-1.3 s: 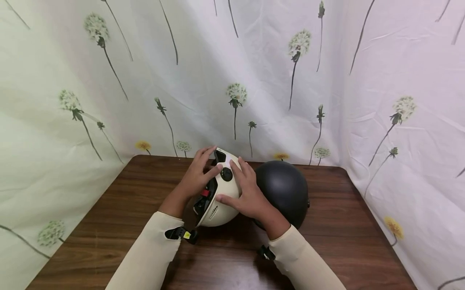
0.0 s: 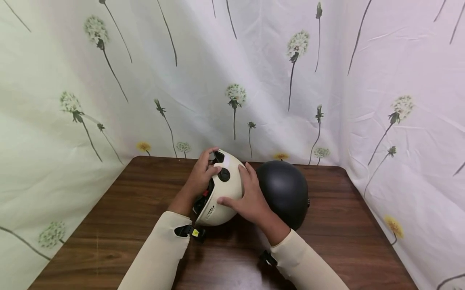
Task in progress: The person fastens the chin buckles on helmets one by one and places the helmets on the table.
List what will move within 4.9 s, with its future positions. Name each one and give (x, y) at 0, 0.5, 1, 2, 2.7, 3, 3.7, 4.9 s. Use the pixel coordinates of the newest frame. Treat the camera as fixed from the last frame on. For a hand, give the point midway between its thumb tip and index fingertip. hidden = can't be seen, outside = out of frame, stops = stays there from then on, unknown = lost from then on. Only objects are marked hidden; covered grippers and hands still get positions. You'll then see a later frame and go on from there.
cream helmet: (221, 191) (219, 191) (214, 188) (211, 189) (210, 191) stops
left hand: (209, 157) (204, 156) (193, 158) (177, 164) (174, 164) (173, 165) (175, 166) (186, 173)
right hand: (220, 180) (220, 183) (216, 187) (217, 189) stops

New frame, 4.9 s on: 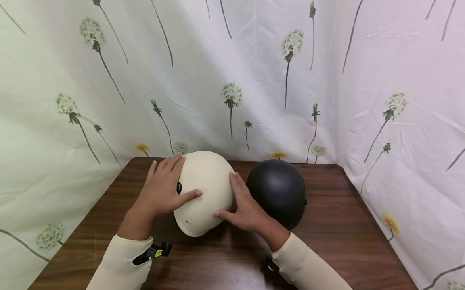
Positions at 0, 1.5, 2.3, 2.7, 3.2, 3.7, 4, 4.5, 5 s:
left hand: (183, 173) (178, 177) (196, 186) (197, 186) (199, 183) (200, 179) (200, 178) (205, 180) (221, 185)
right hand: (214, 191) (209, 197) (211, 200) (217, 192) (237, 180) (252, 179) (259, 181) unknown

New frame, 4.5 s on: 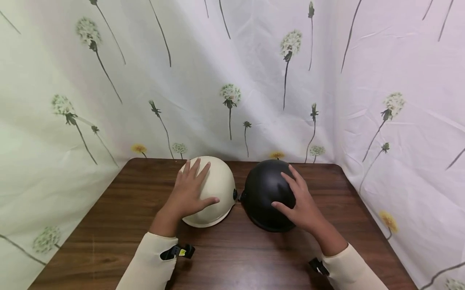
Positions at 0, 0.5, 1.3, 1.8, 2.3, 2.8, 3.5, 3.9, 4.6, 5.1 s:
left hand: (204, 181) (221, 185) (247, 189) (252, 187) (257, 192) (260, 197) (261, 197) (260, 198) (255, 201) (250, 201)

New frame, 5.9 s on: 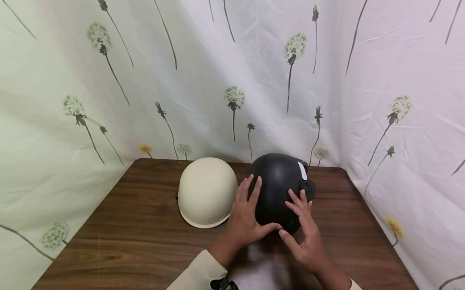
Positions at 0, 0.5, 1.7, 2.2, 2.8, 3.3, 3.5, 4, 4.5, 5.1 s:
left hand: (260, 202) (257, 204) (258, 208) (253, 201) (243, 190) (246, 196) (247, 196) (248, 193) (249, 189) (254, 181)
right hand: (274, 217) (272, 219) (268, 223) (267, 222) (268, 221) (269, 221) (270, 220) (271, 217) (276, 208) (293, 193)

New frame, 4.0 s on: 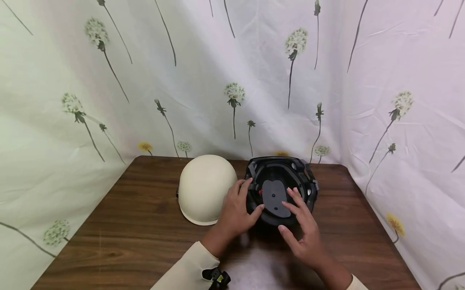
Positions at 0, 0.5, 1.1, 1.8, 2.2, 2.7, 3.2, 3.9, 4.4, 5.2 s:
left hand: (248, 191) (250, 186) (254, 179) (254, 179) (253, 185) (252, 186) (249, 184) (246, 180) stops
right hand: (272, 215) (276, 206) (293, 191) (309, 176) (312, 174) (312, 171) (325, 167) (344, 155) (343, 147) (335, 136)

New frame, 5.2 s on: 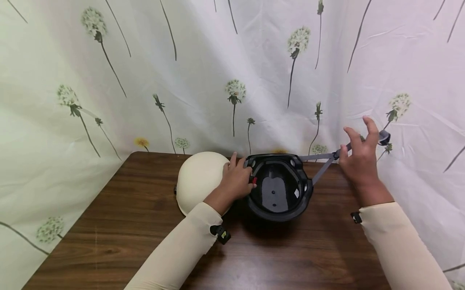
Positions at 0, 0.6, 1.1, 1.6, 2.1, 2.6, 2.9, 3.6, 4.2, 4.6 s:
left hand: (244, 178) (244, 178) (247, 178) (249, 178) (250, 178) (251, 175) (252, 173) (244, 170) (247, 176) (248, 176)
right hand: (335, 135) (337, 129) (342, 121) (334, 123) (341, 118) (303, 145) (286, 158) (273, 184) (276, 173) (273, 169)

